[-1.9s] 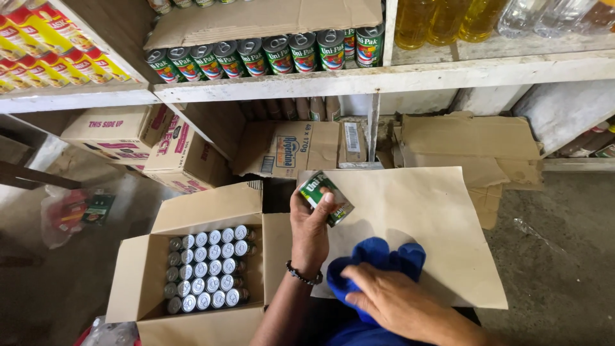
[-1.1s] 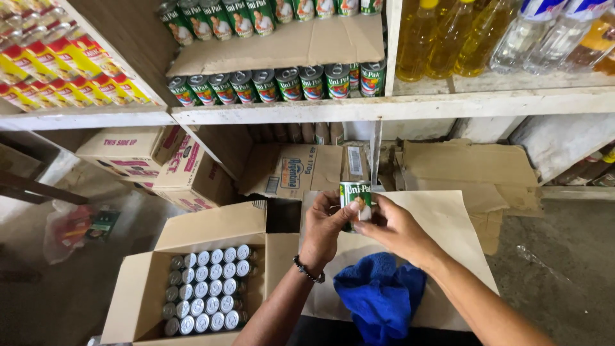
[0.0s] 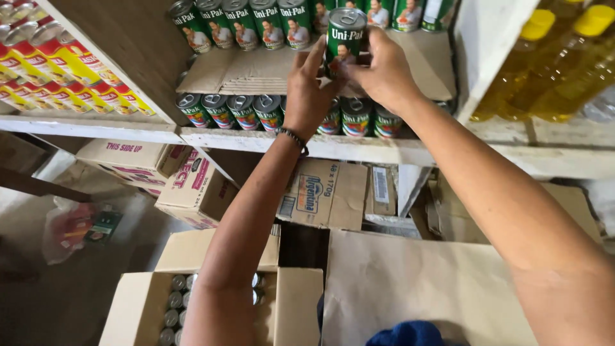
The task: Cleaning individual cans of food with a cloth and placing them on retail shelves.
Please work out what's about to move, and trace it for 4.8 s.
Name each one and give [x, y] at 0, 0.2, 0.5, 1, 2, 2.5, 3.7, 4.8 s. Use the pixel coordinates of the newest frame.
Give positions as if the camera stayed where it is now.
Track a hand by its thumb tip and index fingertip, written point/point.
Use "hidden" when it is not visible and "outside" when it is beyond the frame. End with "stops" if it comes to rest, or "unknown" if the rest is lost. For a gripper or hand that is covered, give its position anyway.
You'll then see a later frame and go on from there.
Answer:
green Uni-Pak sardine can: [345, 42] [334, 27] [330, 26] [327, 27] [320, 30] [320, 30] hidden hidden
blue cloth: [406, 336] [406, 336] [406, 336] [398, 333] [382, 325] outside outside outside
left hand: [341, 82]/[325, 37] [328, 60]/[314, 35] [322, 53]/[321, 26] [328, 53]/[318, 28] [379, 287]/[380, 273] outside outside outside
right hand: [343, 69]/[348, 39] [337, 46]/[347, 31] [329, 25]/[334, 10] [328, 32]/[327, 23] [396, 316]/[390, 306] [408, 340]/[397, 330] outside outside/[433, 315]

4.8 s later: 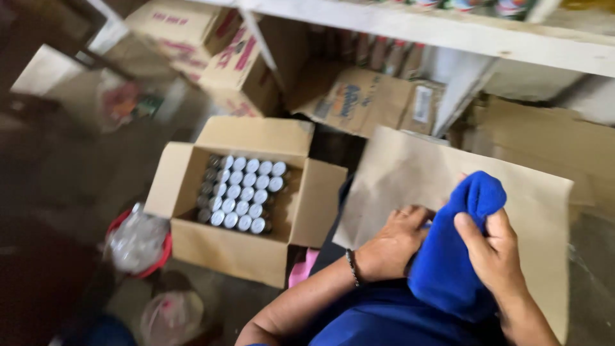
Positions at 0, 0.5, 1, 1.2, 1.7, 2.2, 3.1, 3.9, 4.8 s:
green Uni-Pak sardine can: [277, 185] [277, 185] [271, 174] [272, 175] [276, 167] [378, 160] [415, 178] [411, 178] [422, 202]
blue cloth: [457, 252] [416, 247] [413, 234] [411, 231] [410, 241] [423, 243] [435, 242] [431, 240] [450, 239]
left hand: [428, 257]/[438, 233] [275, 169]/[267, 165] [270, 173]/[265, 171] [269, 175]/[267, 174] [272, 173]/[263, 157] [352, 133]/[389, 143] [394, 161]/[415, 165] [399, 157]/[409, 169] [402, 174]/[420, 186]
right hand: [460, 222]/[469, 184] [421, 233]/[424, 214] [421, 228]/[422, 208] [416, 222]/[418, 205] [414, 222]/[417, 203] [429, 227]/[431, 209] [404, 215]/[411, 192] [407, 217]/[415, 182] [477, 172]/[455, 152]

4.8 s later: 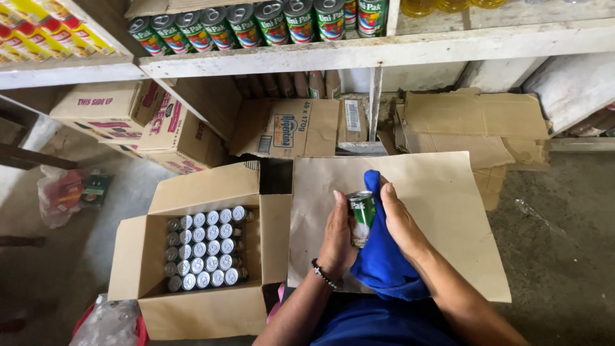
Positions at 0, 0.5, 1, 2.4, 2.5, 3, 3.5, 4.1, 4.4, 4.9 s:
green Uni-Pak sardine can: [361, 218] [343, 204] [350, 216] [351, 218] [353, 219] [335, 201] [332, 209] [341, 210] [340, 207] [350, 218]
blue cloth: [386, 248] [375, 255] [376, 249] [374, 250] [377, 251] [368, 263] [362, 265] [366, 261] [361, 264] [381, 262]
left hand: [334, 198]/[356, 204] [322, 190]/[344, 192] [321, 191]/[352, 197] [322, 190]/[352, 194] [325, 190]/[354, 192] [307, 190]/[337, 186] [307, 196]/[334, 192] [322, 199]/[342, 191] [326, 199]/[341, 189] [321, 198]/[350, 192]
right hand: [385, 183]/[370, 168] [336, 244]/[335, 216] [370, 193]/[362, 173] [375, 192]/[362, 176] [370, 195]/[358, 183] [341, 245]/[331, 223] [338, 246]/[333, 216] [348, 221]/[341, 185] [339, 234]/[339, 199] [367, 200]/[350, 188]

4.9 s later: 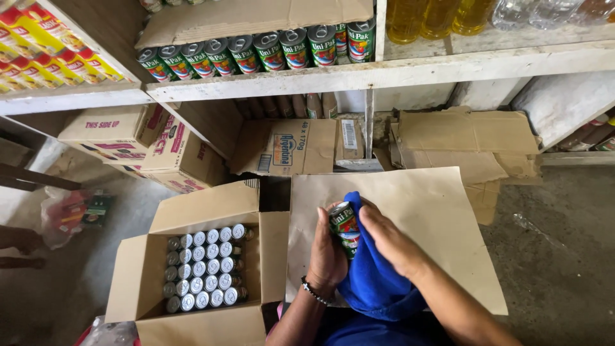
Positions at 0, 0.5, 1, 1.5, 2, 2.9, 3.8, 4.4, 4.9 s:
blue cloth: [377, 271] [368, 274] [402, 256] [383, 266] [380, 267] [373, 269] [374, 285] [374, 271] [372, 273]
left hand: [319, 210]/[346, 204] [317, 206]/[347, 206] [323, 207]/[350, 212] [337, 214]/[350, 212] [311, 209]/[346, 207] [360, 256]/[355, 220] [362, 243]/[354, 214] [357, 249]/[352, 216] [356, 248]/[352, 215]
right hand: [362, 211]/[346, 200] [361, 247]/[356, 227] [343, 255]/[337, 227] [363, 226]/[355, 204] [373, 244]/[367, 226] [361, 260]/[353, 249] [357, 264]/[349, 253] [359, 260]/[357, 240] [359, 264]/[357, 241]

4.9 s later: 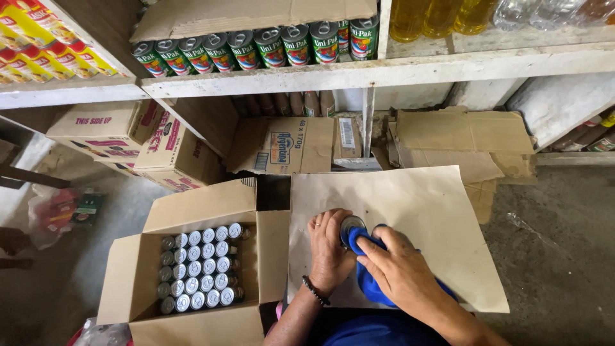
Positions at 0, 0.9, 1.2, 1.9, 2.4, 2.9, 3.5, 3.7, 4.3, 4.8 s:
green Uni-Pak sardine can: [352, 232] [355, 232] [351, 231] [353, 232] [353, 233] [353, 225] [344, 225] [347, 228] [341, 223] [351, 239]
blue cloth: [373, 271] [372, 271] [373, 273] [384, 269] [379, 271] [383, 265] [382, 274] [405, 258] [394, 250] [385, 251]
left hand: [356, 246]/[352, 212] [364, 241]/[356, 214] [361, 241]/[349, 212] [368, 241]/[355, 214] [370, 246]/[358, 215] [361, 233]/[350, 207] [367, 235]/[343, 204] [347, 214]/[337, 204] [316, 209]/[341, 212] [329, 211]/[357, 212]
right hand: [360, 261]/[358, 238] [355, 263]/[355, 241] [363, 268]/[358, 252] [371, 236]/[371, 223] [356, 256]/[355, 227] [355, 262]/[358, 238] [372, 252]/[366, 237] [404, 217]/[408, 198] [345, 276]/[336, 246] [354, 226]/[352, 192]

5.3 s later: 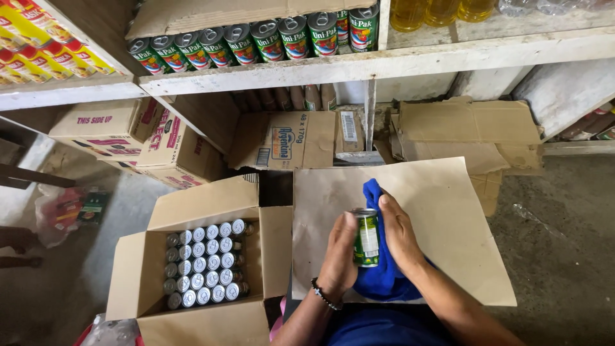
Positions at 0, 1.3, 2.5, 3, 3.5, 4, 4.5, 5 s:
green Uni-Pak sardine can: [365, 237] [359, 237] [342, 216] [353, 207] [326, 188] [316, 191] [342, 197] [359, 155]
blue cloth: [383, 252] [379, 255] [373, 267] [377, 266] [376, 282] [378, 275] stops
left hand: [350, 216]/[369, 216] [358, 219]/[362, 215] [340, 205]/[342, 192] [371, 216]/[347, 184] [303, 179]/[322, 168] [293, 177]/[321, 172] [314, 176]/[355, 166] [355, 188]/[348, 152]
right hand: [383, 201]/[371, 190] [383, 211]/[371, 189] [362, 230]/[355, 206] [373, 219]/[361, 213] [357, 270]/[356, 245] [365, 232]/[357, 219] [351, 223]/[349, 186] [363, 187]/[370, 144]

